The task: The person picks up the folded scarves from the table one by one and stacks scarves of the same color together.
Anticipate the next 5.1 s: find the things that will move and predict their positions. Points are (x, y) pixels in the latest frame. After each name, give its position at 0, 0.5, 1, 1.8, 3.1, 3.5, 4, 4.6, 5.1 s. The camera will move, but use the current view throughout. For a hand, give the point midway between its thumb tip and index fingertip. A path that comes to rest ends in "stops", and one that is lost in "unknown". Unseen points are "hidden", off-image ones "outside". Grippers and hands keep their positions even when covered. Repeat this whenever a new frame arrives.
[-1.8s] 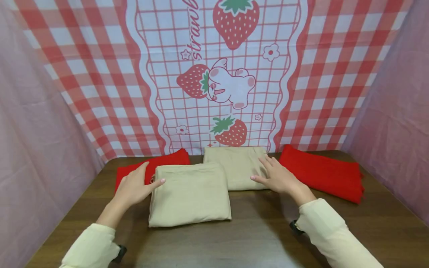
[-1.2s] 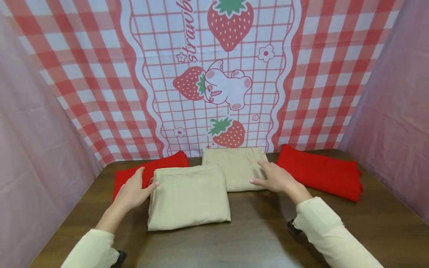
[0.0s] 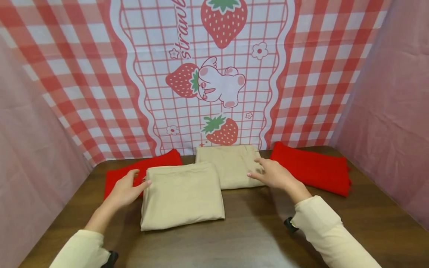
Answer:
left hand: (150, 175) (144, 178) (145, 180) (146, 182) (144, 187) (148, 188) (149, 189) stops
right hand: (255, 167) (253, 169) (255, 170) (254, 171) (250, 173) (247, 174) (242, 177) (235, 177) (231, 178)

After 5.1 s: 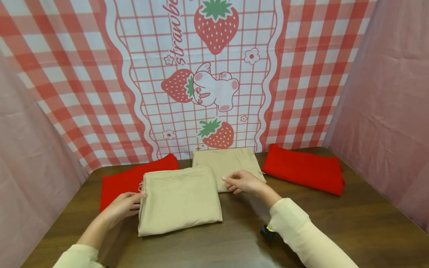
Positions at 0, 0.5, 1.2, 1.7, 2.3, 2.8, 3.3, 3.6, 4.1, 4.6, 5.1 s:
folded beige scarf: (180, 200) (180, 200) (180, 200) (180, 200) (180, 200) (180, 200) (180, 200) (181, 199) (183, 198) (185, 196) (192, 194)
left hand: (148, 193) (149, 193) (153, 193) (154, 193) (155, 192) (158, 191) (159, 191) (162, 193) (162, 191) (162, 186) (168, 184)
right hand: (228, 180) (225, 182) (222, 185) (219, 187) (216, 188) (214, 188) (213, 189) (213, 189) (214, 186) (218, 184) (225, 182)

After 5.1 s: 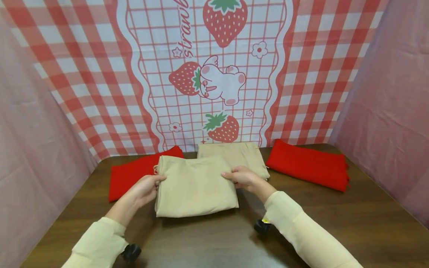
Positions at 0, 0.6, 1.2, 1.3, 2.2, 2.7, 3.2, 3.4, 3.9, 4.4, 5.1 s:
folded beige scarf: (196, 185) (202, 185) (209, 184) (210, 184) (216, 187) (219, 189) (225, 191) (227, 193) (228, 195) (229, 199) (232, 204)
left hand: (174, 175) (179, 175) (184, 174) (185, 175) (190, 176) (192, 179) (197, 182) (197, 183) (199, 183) (201, 187) (202, 193)
right hand: (229, 176) (233, 176) (240, 174) (241, 174) (246, 175) (248, 176) (255, 178) (257, 179) (258, 182) (260, 186) (262, 193)

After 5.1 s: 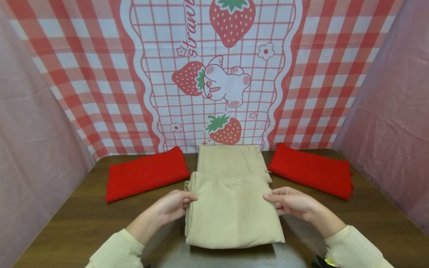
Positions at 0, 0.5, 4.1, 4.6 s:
folded beige scarf: (233, 209) (234, 212) (236, 219) (236, 219)
left hand: (203, 196) (204, 199) (203, 209) (200, 207)
right hand: (265, 199) (267, 202) (275, 213) (276, 207)

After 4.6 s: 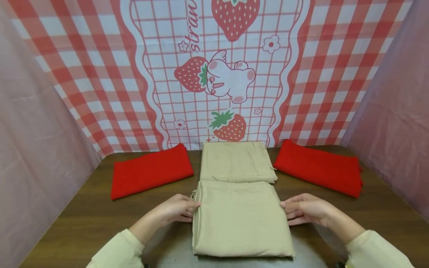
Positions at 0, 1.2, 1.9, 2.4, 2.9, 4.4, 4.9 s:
left hand: (204, 205) (200, 189) (197, 167) (199, 158) (202, 155) (209, 158) (212, 161)
right hand: (281, 206) (282, 182) (275, 172) (274, 160) (273, 154) (271, 156) (266, 156)

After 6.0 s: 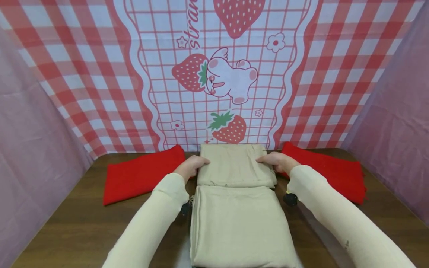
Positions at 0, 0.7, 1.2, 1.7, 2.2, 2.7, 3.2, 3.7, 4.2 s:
left hand: (213, 162) (211, 160) (209, 159) (205, 156) stops

